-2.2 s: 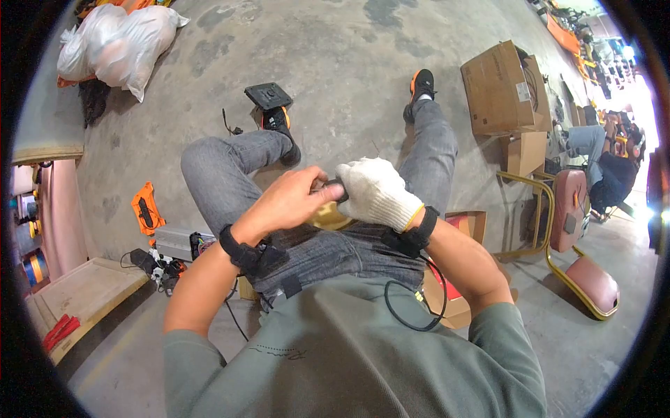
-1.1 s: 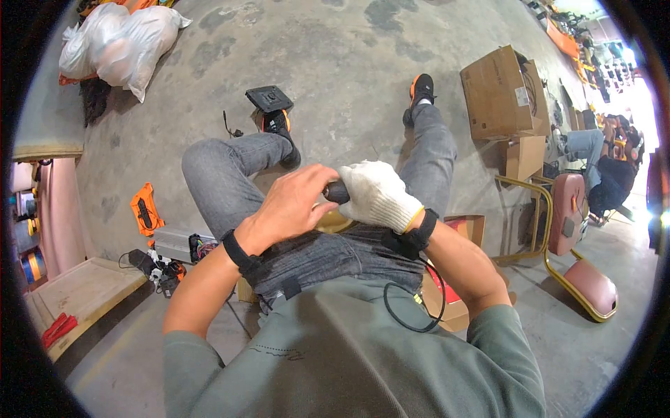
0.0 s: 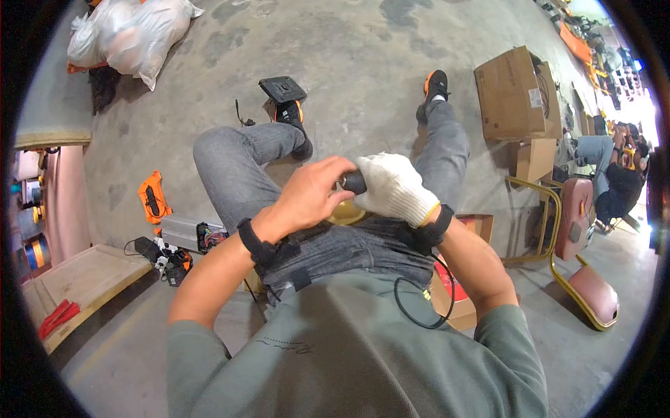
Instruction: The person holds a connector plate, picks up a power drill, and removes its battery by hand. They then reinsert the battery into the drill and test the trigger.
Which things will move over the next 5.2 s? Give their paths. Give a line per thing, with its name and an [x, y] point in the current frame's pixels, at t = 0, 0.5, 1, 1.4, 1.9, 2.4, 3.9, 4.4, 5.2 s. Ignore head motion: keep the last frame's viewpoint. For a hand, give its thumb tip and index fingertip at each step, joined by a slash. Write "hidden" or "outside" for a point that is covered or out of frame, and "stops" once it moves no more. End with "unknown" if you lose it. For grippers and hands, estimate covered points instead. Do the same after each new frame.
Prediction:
black cordless power drill: [355, 183] [356, 182] [406, 182] [410, 177] [412, 177] [405, 171] [397, 174] [402, 173] [383, 118]
left hand: [353, 197]/[347, 171] [359, 189]/[348, 172] [350, 221]/[342, 221] [359, 240]/[358, 234] [357, 221]/[351, 211] [349, 210]/[341, 209] [334, 200]/[324, 190] [333, 176]/[330, 171] [387, 181]/[372, 168]
right hand: [357, 191]/[366, 176] [359, 191]/[365, 175] [352, 207]/[352, 194] [357, 208]/[358, 199] [360, 201]/[359, 195] [359, 199]/[356, 187] [343, 182]/[344, 175] [348, 175]/[349, 167] [451, 111]/[436, 106]

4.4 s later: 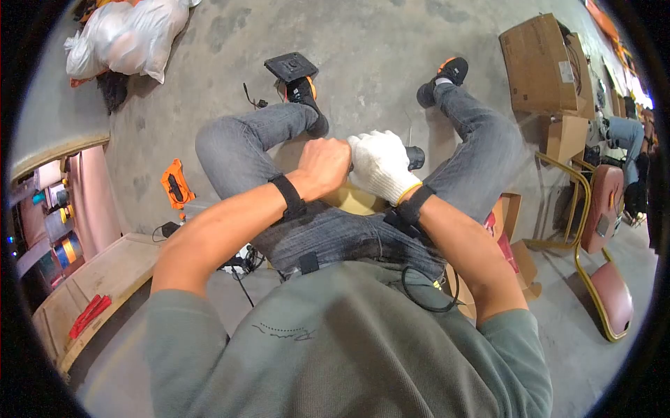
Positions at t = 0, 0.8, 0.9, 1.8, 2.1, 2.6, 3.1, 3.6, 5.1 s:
black cordless power drill: [414, 158] [384, 102] [371, 92] [419, 111] [419, 107] [413, 105] [412, 105] [416, 107] [425, 101]
black drill battery pack: hidden [357, 199] [358, 195] [394, 185] [394, 182] stops
left hand: [339, 163]/[336, 157] [389, 175]/[376, 157] [387, 163]/[380, 151] [412, 198]/[383, 185] [411, 197]/[386, 180] [405, 187]/[377, 174] [405, 190]/[378, 176] [406, 193]/[378, 178] [397, 167]/[406, 180]
right hand: [354, 162]/[355, 153] [463, 93]/[448, 84] [446, 148]/[415, 137] [413, 133]/[400, 116] [413, 131]/[398, 116] [403, 124]/[396, 125] [408, 124]/[396, 114] [407, 124]/[398, 117] [417, 111]/[404, 103]

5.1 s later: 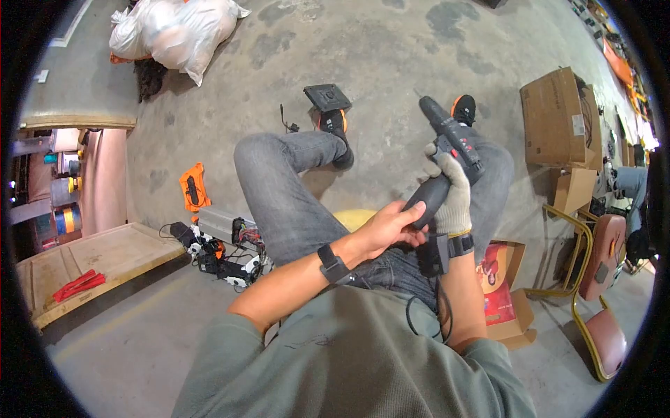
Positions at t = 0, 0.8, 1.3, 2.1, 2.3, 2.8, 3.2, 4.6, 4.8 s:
black cordless power drill: [452, 147] [457, 145] [459, 145] [465, 143] [470, 140] [484, 145] [477, 142] stops
left hand: [421, 202]/[426, 216] [420, 203]/[430, 212] [420, 203]/[429, 215] [420, 203]/[425, 211] [428, 218]/[418, 209] [430, 208]/[423, 194] [425, 205]/[421, 197] [426, 199]/[421, 202] [427, 198]/[420, 197]
right hand: [444, 155]/[434, 147] [451, 159]/[444, 144] [452, 158]/[441, 147] [465, 158]/[452, 143] [476, 160]/[459, 140] [479, 172]/[463, 141] [470, 164]/[458, 141] [469, 156]/[457, 140] [465, 154]/[454, 140]

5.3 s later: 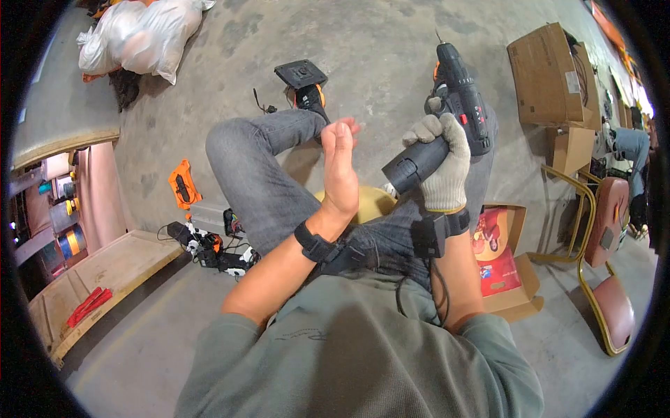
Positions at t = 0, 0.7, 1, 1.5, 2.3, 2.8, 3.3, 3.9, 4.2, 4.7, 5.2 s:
black cordless power drill: [462, 104] [453, 100] [444, 101] [457, 94] [475, 93] [474, 94] [484, 94] [479, 85] [487, 85] [489, 82] [482, 78]
black drill battery pack: [401, 173] [395, 169] [405, 163] [423, 155] [421, 152] [420, 150] [431, 154] [429, 144] [436, 137] stops
left hand: [337, 127]/[353, 120] [363, 105]/[385, 111] [425, 167]/[422, 131] [444, 155]/[434, 139] [453, 148]/[456, 143] [409, 99]/[415, 95] [412, 116]/[419, 138] [419, 113]/[440, 135] [415, 95]/[434, 123] [426, 110]/[441, 132] [414, 96]/[435, 127]
right hand: [447, 117]/[433, 103] [440, 113]/[426, 100] [433, 114]/[420, 104] [442, 103]/[426, 93] [461, 107]/[443, 96] [457, 101]/[446, 88] [476, 106]/[454, 82] [453, 97]/[449, 84] [462, 98]/[451, 80] [468, 86]/[460, 75] [461, 89]/[458, 79]

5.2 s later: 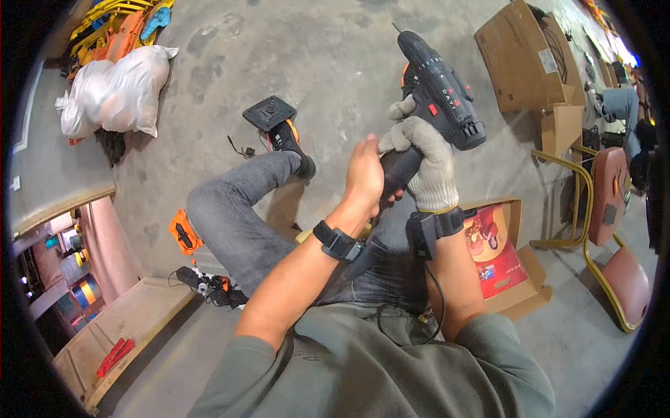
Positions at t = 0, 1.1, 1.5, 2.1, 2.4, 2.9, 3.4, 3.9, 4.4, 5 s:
black cordless power drill: [434, 98] [403, 112] [388, 120] [384, 136] [397, 119] [421, 104] stops
black drill battery pack: [389, 178] [379, 206] [380, 208] [383, 219] [381, 220] [377, 195] [381, 192] [374, 187] stops
left hand: [367, 133]/[395, 160] [400, 137]/[397, 116] [381, 142]/[385, 118] [383, 153]/[392, 128] [366, 122]/[350, 93] [378, 175]/[393, 187] [381, 172]/[390, 179] [366, 170]/[383, 175] [367, 163]/[383, 170] [368, 164]/[386, 172]
right hand: [408, 123]/[405, 109] [385, 151]/[378, 134] [373, 165]/[372, 149] [374, 184]/[371, 156] [380, 162]/[372, 149] [405, 128]/[391, 106] [408, 127]/[397, 112] [402, 122]/[387, 102] [404, 118]/[395, 102] [407, 122]/[393, 102]

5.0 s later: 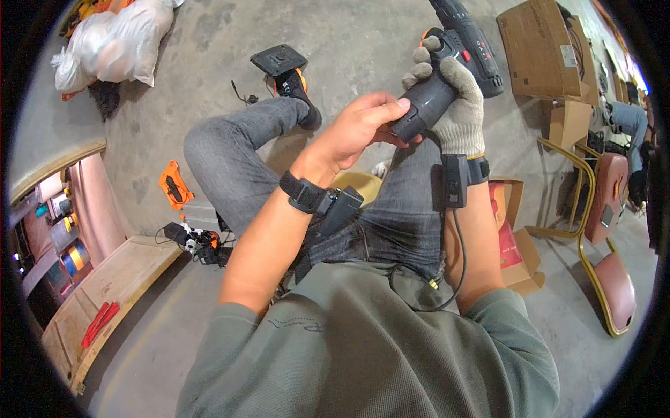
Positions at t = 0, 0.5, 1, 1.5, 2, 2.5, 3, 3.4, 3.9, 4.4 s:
black cordless power drill: [462, 52] [463, 51] [461, 59] [476, 53] [481, 53] [479, 51] [480, 51] [476, 52] [475, 51] [470, 48]
black drill battery pack: [407, 124] [415, 125] [412, 138] [372, 124] [366, 134] [370, 133] [375, 133] [400, 124] [403, 118] [399, 116]
left hand: [405, 99]/[418, 114] [417, 101]/[419, 116] [409, 117]/[413, 131] [378, 144]/[366, 104] [364, 158]/[360, 117] [368, 159]/[358, 122] [364, 137]/[361, 121] [381, 124]/[391, 116] [375, 105]/[402, 121] [363, 99]/[398, 116]
right hand: [447, 65]/[433, 46] [455, 62]/[436, 44] [447, 67]/[427, 52] [468, 65]/[452, 43] [480, 62]/[463, 40] [481, 61]/[461, 40] [476, 60]/[462, 40] [468, 61]/[450, 39] [468, 59]/[450, 39] [463, 54]/[444, 39]

